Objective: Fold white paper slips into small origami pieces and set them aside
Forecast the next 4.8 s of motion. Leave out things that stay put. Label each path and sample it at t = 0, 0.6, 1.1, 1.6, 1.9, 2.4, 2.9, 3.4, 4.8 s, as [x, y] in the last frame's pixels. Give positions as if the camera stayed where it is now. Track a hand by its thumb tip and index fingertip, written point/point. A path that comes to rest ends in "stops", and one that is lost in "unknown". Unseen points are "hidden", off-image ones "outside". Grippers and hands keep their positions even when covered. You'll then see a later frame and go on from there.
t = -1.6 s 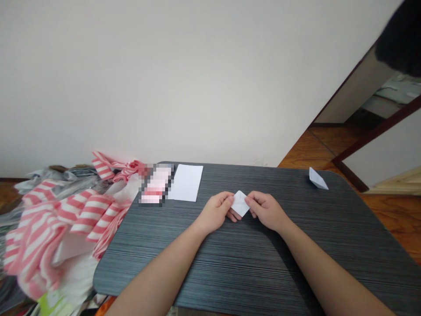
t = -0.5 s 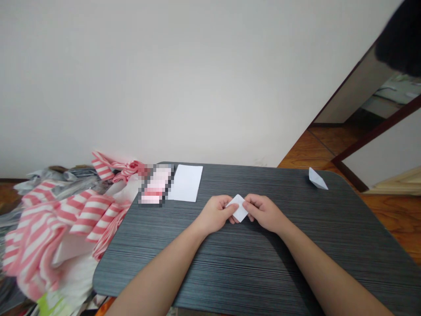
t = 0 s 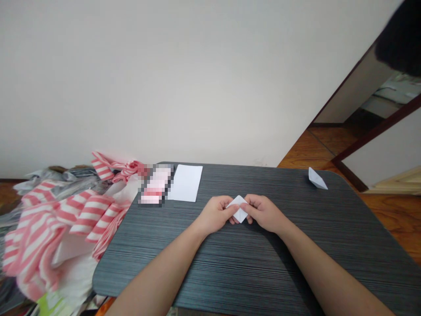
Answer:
left hand: [241, 206]/[241, 214] [239, 205]/[240, 214] [236, 200]/[240, 209] [233, 197]/[238, 206] [233, 197]/[237, 205] [239, 204]/[241, 214] [233, 198]/[237, 208] [231, 195]/[233, 205] [239, 203]/[238, 209]
right hand: [242, 205]/[247, 213] [242, 205]/[247, 214] [245, 203]/[250, 214] [248, 200]/[253, 213] [248, 200]/[253, 213] [244, 205]/[250, 216] [247, 202]/[253, 215] [250, 199]/[248, 207] [245, 202]/[240, 197]

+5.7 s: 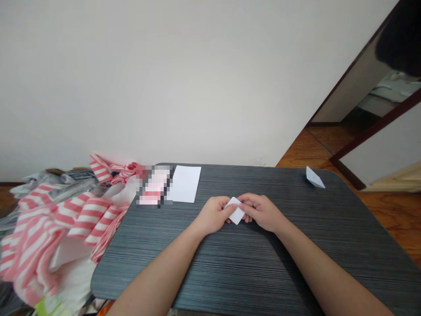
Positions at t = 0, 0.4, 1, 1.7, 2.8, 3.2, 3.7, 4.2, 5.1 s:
folded white origami paper: [236, 210] [234, 207] [234, 205] [233, 200] [234, 201] [233, 201] [234, 202] [236, 201] [236, 199]
left hand: [239, 205]/[240, 213] [234, 201]/[235, 210] [234, 200]/[238, 209] [239, 206]/[242, 206] [236, 201]/[238, 210] [238, 205]/[240, 211] [238, 206]/[240, 215] [236, 201]/[240, 210] [232, 198]/[238, 206]
right hand: [240, 206]/[235, 204] [244, 208]/[237, 203] [242, 211]/[234, 207] [243, 204]/[241, 205] [242, 204]/[244, 214] [241, 205]/[246, 216] [240, 206]/[246, 217] [242, 203]/[245, 213] [243, 202]/[247, 211]

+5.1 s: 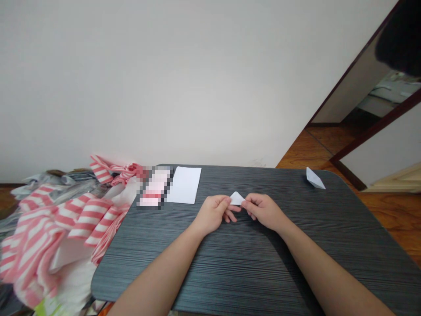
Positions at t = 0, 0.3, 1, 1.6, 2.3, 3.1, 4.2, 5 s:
left hand: [232, 198]/[238, 206] [233, 198]/[238, 205] [234, 199]/[238, 205] [235, 200]/[236, 206] [236, 203]/[236, 199] [241, 209]/[241, 206] [242, 210]/[243, 209] [235, 204]/[235, 193]
right hand: [243, 202]/[247, 211] [245, 202]/[247, 211] [244, 203]/[247, 212] [243, 204]/[249, 215] [245, 202]/[248, 212] [240, 208]/[240, 209] [241, 208]/[239, 208] [245, 202]/[236, 199]

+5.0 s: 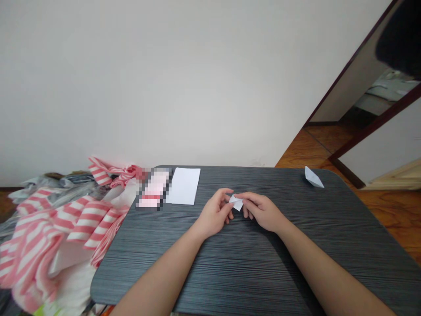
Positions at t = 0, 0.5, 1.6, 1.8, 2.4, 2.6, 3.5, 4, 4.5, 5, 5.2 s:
folded white origami paper: [237, 203] [235, 202] [235, 206] [236, 208] [236, 208] [237, 211] [238, 212] [237, 207] [237, 213] [233, 200] [234, 196]
left hand: [234, 204]/[234, 193] [237, 205]/[237, 200] [239, 211]/[239, 215] [240, 211]/[239, 217] [240, 214]/[239, 219] [240, 215]/[240, 220] [238, 207]/[242, 221] [239, 207]/[241, 214] [237, 206]/[236, 213] [226, 194]/[226, 196] [222, 191]/[222, 193]
right hand: [244, 202]/[235, 199] [241, 207]/[237, 195] [240, 206]/[242, 212] [240, 208]/[238, 210] [239, 207]/[238, 211] [240, 207]/[240, 213] [241, 205]/[240, 210] [242, 203]/[245, 211] [239, 207]/[238, 211] [245, 197]/[243, 199] [247, 195]/[246, 197]

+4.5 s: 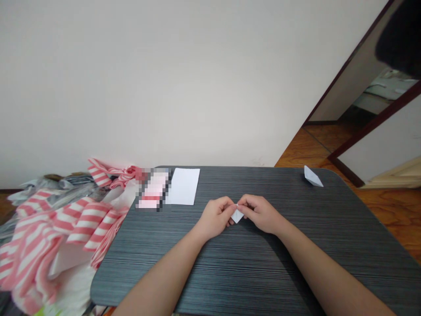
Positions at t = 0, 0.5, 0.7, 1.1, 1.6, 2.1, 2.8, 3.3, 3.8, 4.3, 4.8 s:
folded white origami paper: [237, 213] [233, 200] [234, 196] [234, 194] [237, 198] [237, 198] [235, 201] [235, 202] stops
left hand: [237, 206]/[236, 213] [226, 194]/[226, 197] [222, 191]/[222, 193] [219, 190]/[220, 193] [223, 192]/[222, 195] [225, 194]/[225, 195] [234, 203]/[231, 203] [234, 204]/[232, 203] [238, 210]/[239, 214] [235, 209]/[236, 216] [237, 210]/[236, 219]
right hand: [239, 207]/[238, 211] [245, 197]/[243, 199] [247, 195]/[246, 197] [250, 192]/[251, 196] [245, 199]/[242, 195] [245, 197]/[243, 201] [240, 204]/[238, 201] [240, 203]/[241, 206] [240, 208]/[241, 210] [239, 207]/[241, 214] [240, 206]/[241, 213]

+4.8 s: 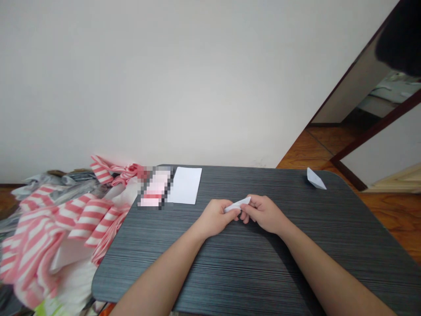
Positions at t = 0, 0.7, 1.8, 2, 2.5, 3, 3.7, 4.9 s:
left hand: [239, 210]/[238, 219] [238, 212]/[238, 222] [236, 204]/[239, 214] [237, 204]/[240, 211] [235, 204]/[236, 206] [234, 204]/[236, 205] [235, 204]/[238, 209] [233, 203]/[235, 208]

